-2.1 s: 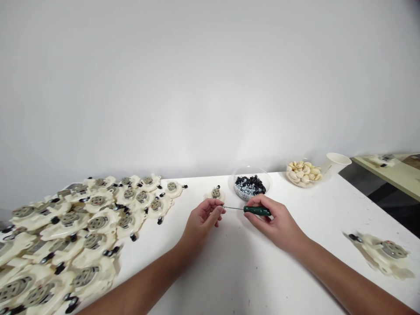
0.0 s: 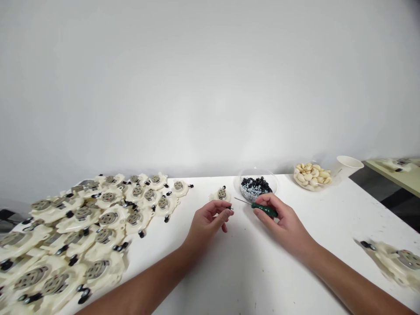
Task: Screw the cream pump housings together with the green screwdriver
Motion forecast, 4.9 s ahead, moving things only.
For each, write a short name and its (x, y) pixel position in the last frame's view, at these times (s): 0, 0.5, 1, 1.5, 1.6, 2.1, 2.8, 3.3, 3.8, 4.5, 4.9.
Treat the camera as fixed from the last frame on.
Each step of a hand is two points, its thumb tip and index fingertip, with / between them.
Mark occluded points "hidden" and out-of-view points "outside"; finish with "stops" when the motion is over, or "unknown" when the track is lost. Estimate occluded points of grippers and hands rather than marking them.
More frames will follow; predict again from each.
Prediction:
green-handled screwdriver: (259, 207) (259, 209) (260, 210) (259, 213) (260, 212) (261, 211) (259, 212) (259, 214) (255, 215) stops
small black rubber mount with screw: (230, 207) (230, 205) (231, 206) (231, 207) (231, 207) (231, 208) (230, 208) (230, 207) (230, 210) (209, 194) (215, 198)
left hand: (231, 209)/(230, 207) (229, 207)/(230, 205) (229, 207)/(230, 207) (229, 207)/(230, 206) (230, 208)/(230, 207) (230, 209)/(231, 208) (230, 209)/(230, 207) (230, 209)/(229, 208) (230, 211)/(229, 208) (205, 191)/(212, 195) (212, 193)/(218, 197)
right hand: (257, 209)/(256, 207) (256, 214)/(254, 209) (257, 214)/(253, 210) (259, 216)/(251, 211) (257, 216)/(252, 210) (254, 212)/(251, 211) (256, 216)/(252, 211) (253, 212)/(255, 223) stops

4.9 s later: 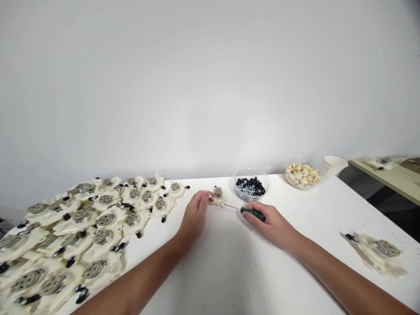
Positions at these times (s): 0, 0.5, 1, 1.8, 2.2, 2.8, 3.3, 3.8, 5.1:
cream pump housing with motor: (218, 195) (218, 196) (221, 195) (236, 221) (237, 224) (237, 220) (239, 217) stops
small black rubber mount with screw: (211, 199) (209, 203) (220, 206) (220, 211) (224, 216) (218, 213) (227, 213) (227, 211) (228, 215)
left hand: (207, 194)/(214, 199) (207, 195)/(210, 205) (216, 201)/(220, 212) (221, 205)/(220, 218) (226, 211)/(220, 226) (226, 212)/(225, 218) (225, 214)/(228, 214) (226, 213)/(228, 213) (226, 218)/(228, 217)
right hand: (244, 213)/(250, 223) (243, 215)/(250, 225) (244, 215)/(249, 224) (250, 229)/(244, 217) (252, 234)/(245, 225) (250, 229)/(253, 225) (252, 224)/(254, 220) (252, 223)/(252, 219) (250, 220)/(256, 221)

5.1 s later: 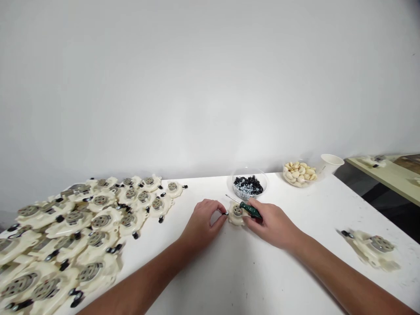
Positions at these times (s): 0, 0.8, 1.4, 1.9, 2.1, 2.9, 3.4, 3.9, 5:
green-handled screwdriver: (246, 207) (247, 207) (243, 209) (245, 208) (247, 211) (246, 210) (249, 207) (255, 202) (251, 200)
left hand: (225, 216)/(226, 215) (226, 218)/(226, 217) (224, 219)/(227, 219) (226, 221)/(228, 220) (226, 221)/(227, 220) (228, 226)/(229, 223) (227, 222)/(229, 219) (227, 220)/(232, 211) (222, 211)/(223, 209)
right hand: (248, 218)/(254, 219) (243, 214)/(256, 219) (242, 222)/(246, 218) (240, 221)/(244, 215) (242, 218)/(245, 217) (242, 223)/(243, 215) (241, 218)/(248, 217) (241, 212)/(248, 211) (247, 203)/(245, 210)

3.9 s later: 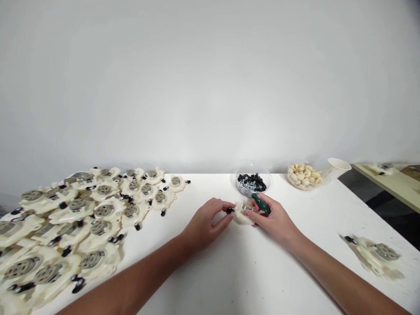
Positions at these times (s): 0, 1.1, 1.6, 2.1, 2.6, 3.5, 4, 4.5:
cream pump housing with motor: (244, 213) (235, 215) (230, 212) (231, 213) stops
small black rubber mount with screw: (230, 210) (225, 206) (222, 201) (223, 203) stops
left hand: (230, 218)/(236, 210) (225, 209)/(226, 207) (218, 204)/(223, 202) (220, 207)/(226, 205) (220, 209)/(226, 205) (221, 208)/(226, 205) (221, 208)/(227, 205) (225, 207)/(226, 200)
right hand: (245, 211)/(252, 211) (252, 203)/(248, 210) (252, 206)/(247, 201) (255, 209)/(249, 203) stops

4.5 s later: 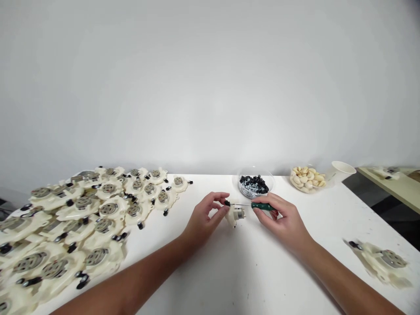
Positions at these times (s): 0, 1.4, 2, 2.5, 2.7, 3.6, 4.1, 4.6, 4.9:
green-handled screwdriver: (257, 206) (257, 208) (262, 216) (262, 211) stops
left hand: (227, 207)/(228, 200) (230, 206)/(227, 211) stops
right hand: (257, 209)/(252, 205) (255, 213)/(253, 208) (257, 218)/(258, 221) (260, 213)/(258, 211) (259, 213)/(260, 218) (259, 213)/(258, 212) (259, 213)/(262, 215) (259, 211)/(263, 219) (260, 211)/(265, 218)

